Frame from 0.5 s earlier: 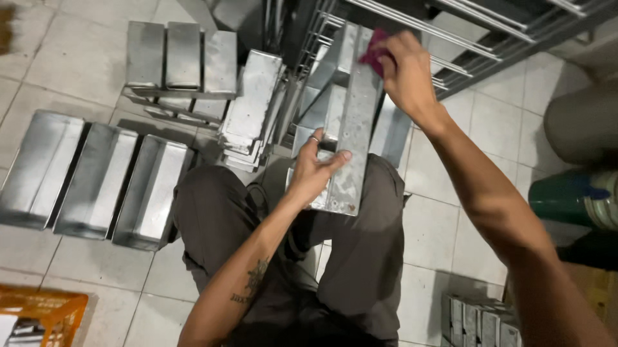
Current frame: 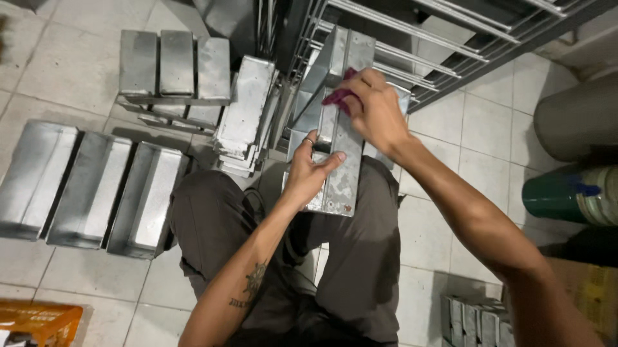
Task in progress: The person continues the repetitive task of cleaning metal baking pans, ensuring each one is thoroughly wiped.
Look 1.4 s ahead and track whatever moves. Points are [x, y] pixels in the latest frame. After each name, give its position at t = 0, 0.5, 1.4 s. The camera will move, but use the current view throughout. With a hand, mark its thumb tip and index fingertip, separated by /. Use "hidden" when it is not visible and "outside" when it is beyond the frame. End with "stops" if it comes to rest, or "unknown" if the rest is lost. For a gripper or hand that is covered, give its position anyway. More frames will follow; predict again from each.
purple cleaning cloth: [344, 93] [332, 118] [348, 165]
left hand: [340, 163]/[329, 146] [348, 167]/[337, 148] [312, 137]/[322, 137]
right hand: [341, 111]/[333, 106] [337, 136]/[326, 134] [358, 189]/[340, 185]

